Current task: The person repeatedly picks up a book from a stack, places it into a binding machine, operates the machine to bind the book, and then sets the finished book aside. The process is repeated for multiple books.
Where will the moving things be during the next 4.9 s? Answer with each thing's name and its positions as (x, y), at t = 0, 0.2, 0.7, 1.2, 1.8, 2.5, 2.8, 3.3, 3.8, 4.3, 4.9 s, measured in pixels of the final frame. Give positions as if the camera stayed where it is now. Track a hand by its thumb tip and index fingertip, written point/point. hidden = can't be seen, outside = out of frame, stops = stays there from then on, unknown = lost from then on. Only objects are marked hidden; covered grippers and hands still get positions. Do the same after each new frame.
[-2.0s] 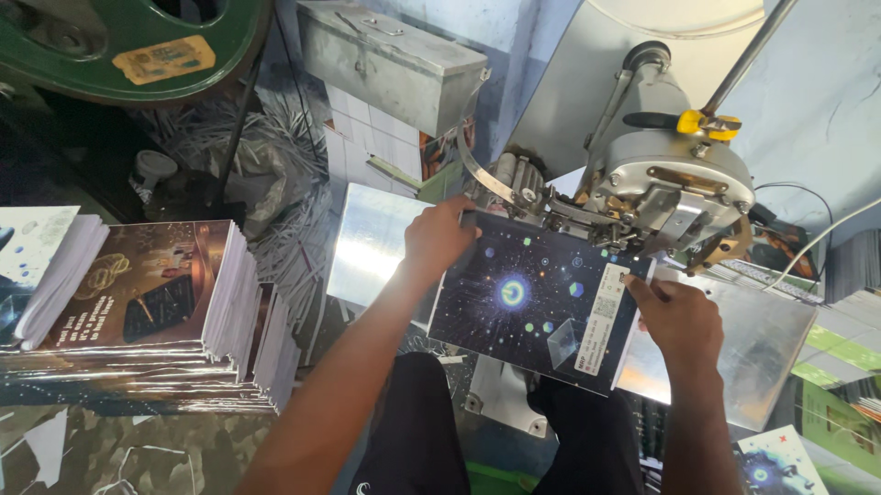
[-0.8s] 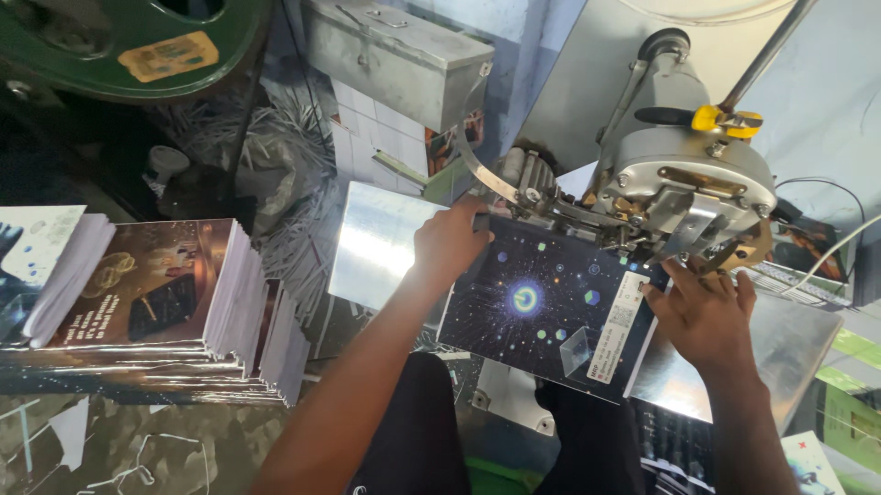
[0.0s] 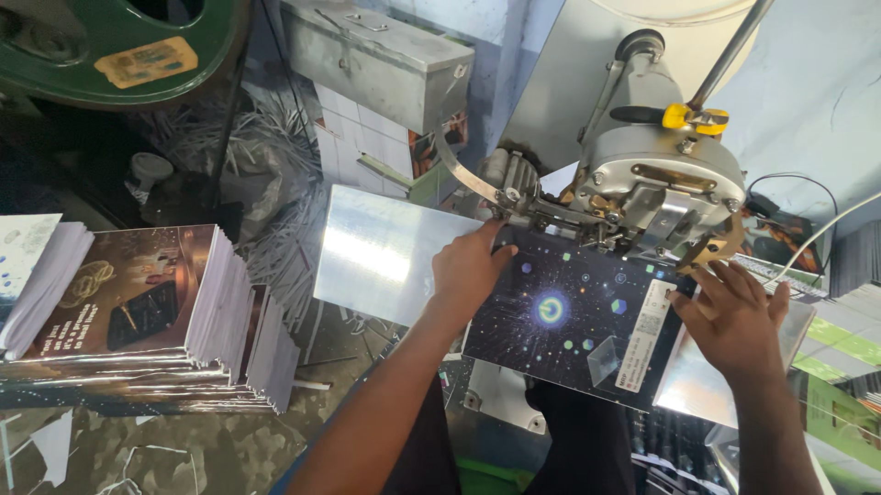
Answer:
dark blue galaxy-and-face cover book: (575, 316) (583, 318) (593, 323) (602, 322) (629, 329) (664, 338) (669, 339) (674, 341) (673, 343) (717, 347) (840, 358)
left hand: (512, 252)/(500, 219) (522, 253)/(509, 221) (534, 256)/(519, 221) (535, 256)/(509, 224) (556, 278)/(564, 244) (588, 290)/(595, 251) (590, 294)/(597, 257) (592, 299)/(599, 262) (591, 299)/(598, 259) (634, 343)/(618, 331) (868, 390)/(834, 385)
right hand: (675, 302)/(692, 272) (686, 307)/(704, 274) (698, 311)/(714, 276) (701, 309)/(716, 274) (675, 295)/(702, 264) (640, 294)/(669, 259) (645, 297)/(674, 261) (649, 297)/(676, 262) (675, 317)/(689, 264) (747, 334)/(754, 269) outside

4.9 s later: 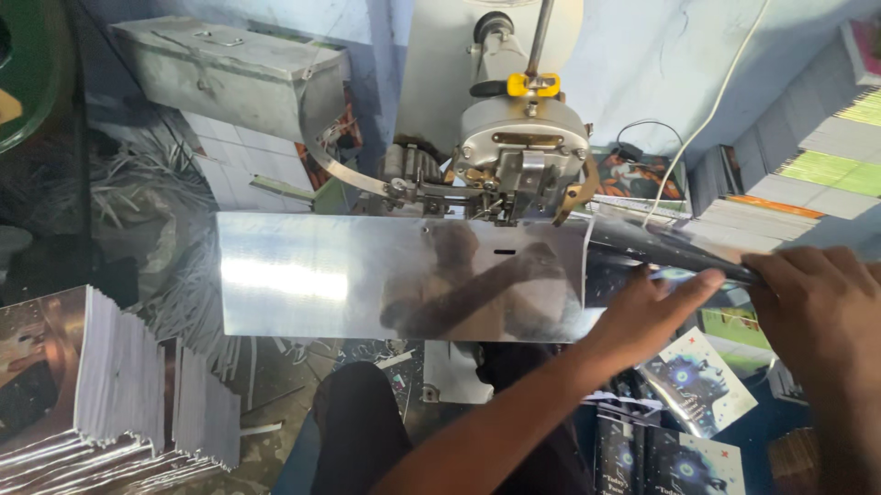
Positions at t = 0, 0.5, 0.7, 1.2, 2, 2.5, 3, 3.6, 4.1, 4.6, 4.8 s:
dark blue galaxy-and-face cover book: (695, 264) (756, 251) (694, 261) (667, 250) (673, 268) (771, 272) (873, 396) (818, 450) (742, 471) stops
left hand: (710, 285)/(697, 288) (703, 266)/(707, 257) (637, 280)/(641, 274) (607, 275)/(611, 268) (599, 267)/(601, 268) (587, 266)/(594, 268) (584, 270)/(587, 264) (578, 270)/(581, 262) (585, 272)/(587, 262) (570, 265)/(561, 272) (549, 266)/(542, 264)
right hand: (747, 277)/(754, 262) (749, 316)/(738, 291) (679, 325)/(658, 282) (641, 324)/(649, 292) (682, 356)/(678, 338) (750, 377)/(763, 350) (826, 489)/(837, 468) outside (774, 493)/(754, 490) (785, 374)/(781, 369) (738, 330)/(753, 320)

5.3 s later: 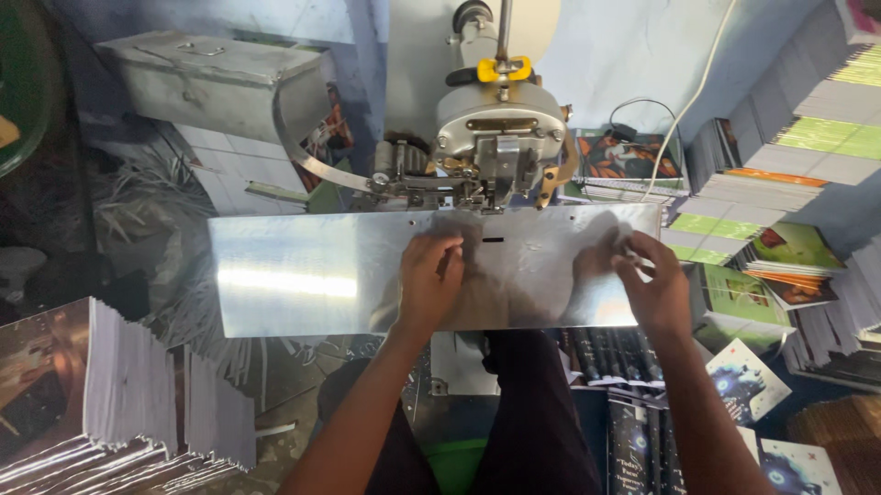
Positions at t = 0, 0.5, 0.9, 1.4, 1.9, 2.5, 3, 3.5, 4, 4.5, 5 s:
left hand: (457, 253)/(457, 241) (400, 249)/(403, 238) (364, 251)/(364, 241) (305, 263)/(297, 240) (273, 287)/(256, 260) (84, 370)/(60, 347) outside outside outside (34, 450)/(8, 430) (112, 449)/(88, 424)
right hand: (617, 262)/(634, 235) (506, 256)/(512, 229) (419, 271)/(411, 239) (351, 259)/(334, 217) (322, 257)/(318, 214) stops

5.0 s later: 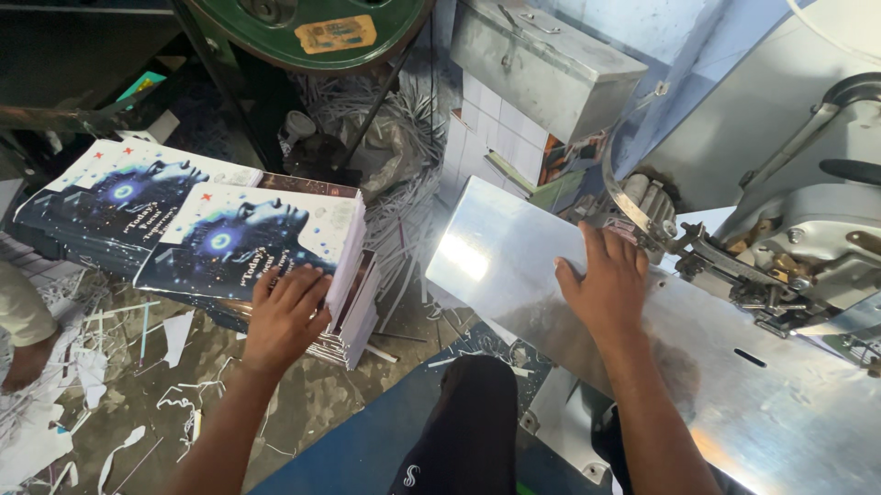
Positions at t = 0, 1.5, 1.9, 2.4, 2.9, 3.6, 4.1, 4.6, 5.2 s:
dark blue galaxy-and-face cover book: (251, 247) (316, 267) (316, 263) (317, 260) (335, 227) (483, 202) (519, 244) (532, 256) (540, 262)
left hand: (328, 305)/(327, 278) (338, 230)/(340, 199) (336, 230)/(329, 200) (335, 228)/(329, 192) (144, 208)/(239, 182) (403, 160)/(400, 135) (480, 178)/(472, 148) (496, 192)/(492, 172) (501, 196)/(493, 175)
right hand: (559, 262)/(584, 224) (398, 297)/(394, 279) (402, 293)/(410, 268) (415, 298)/(406, 299) (475, 284)/(462, 284) (596, 243)/(578, 250) (631, 239)/(599, 258) (636, 249)/(622, 276) (633, 269)/(622, 297)

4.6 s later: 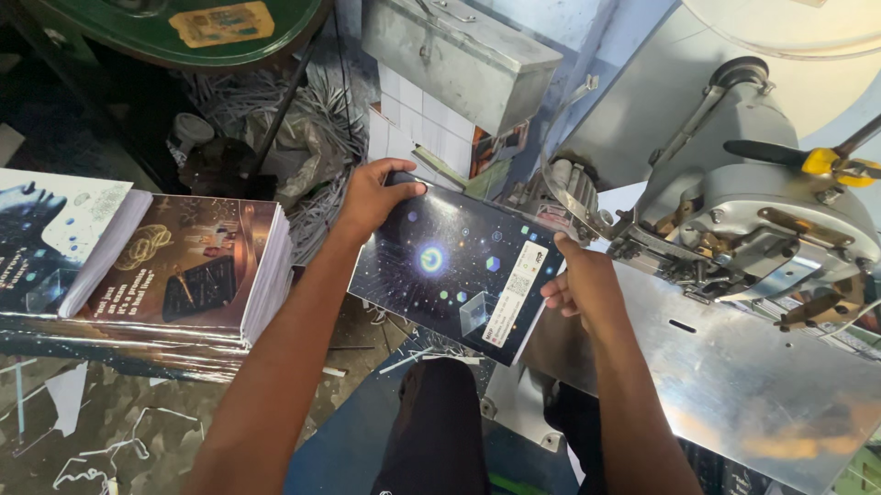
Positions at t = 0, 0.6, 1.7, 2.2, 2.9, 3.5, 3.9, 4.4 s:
dark blue galaxy-and-face cover book: (458, 264) (462, 270) (518, 294) (557, 314) (591, 327) (593, 331) (605, 336) (625, 344)
left hand: (420, 191)/(413, 170) (426, 194)/(415, 172) (488, 217)/(466, 193) (528, 233)/(501, 205) (563, 245)/(538, 216) (567, 250)/(540, 220) (579, 255)/(555, 218) (587, 270)/(568, 236)
right hand: (561, 235)/(552, 262) (560, 255)/(554, 282) (626, 279)/(618, 298) (672, 296)/(666, 310) (707, 317)/(719, 296) (712, 325)/(723, 305) (722, 330)/(727, 303) (743, 340)/(753, 327)

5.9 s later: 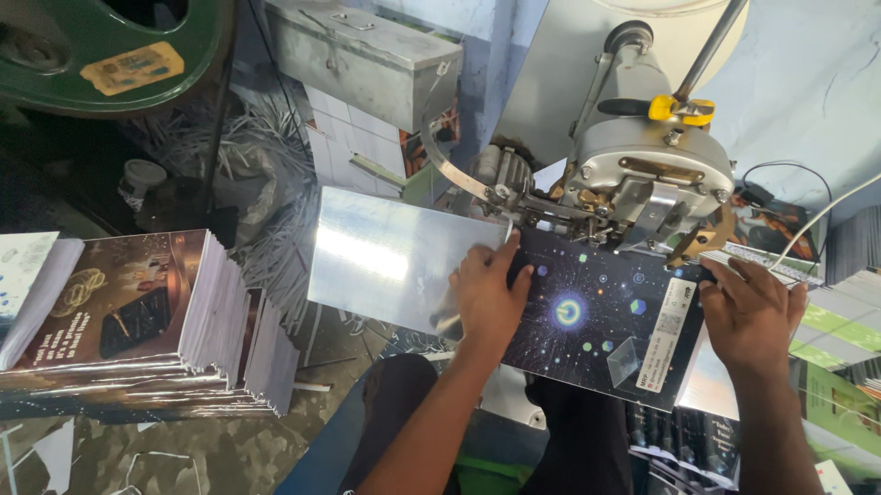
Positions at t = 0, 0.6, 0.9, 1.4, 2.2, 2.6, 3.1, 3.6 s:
dark blue galaxy-and-face cover book: (593, 319) (621, 326) (631, 330) (650, 334) (664, 340) (666, 340) (695, 344) (794, 354)
left hand: (530, 272)/(516, 234) (552, 279)/(544, 242) (561, 286)/(554, 247) (574, 293)/(570, 251) (586, 298)/(583, 254) (586, 297)/(582, 255) (625, 346)/(612, 337) (774, 366)/(721, 409)
right hand: (707, 289)/(708, 269) (647, 272)/(655, 257) (605, 272)/(628, 245) (620, 278)/(640, 250) (633, 281)/(657, 254) (648, 298)/(663, 263) (714, 329)/(720, 262) (803, 388)/(810, 340)

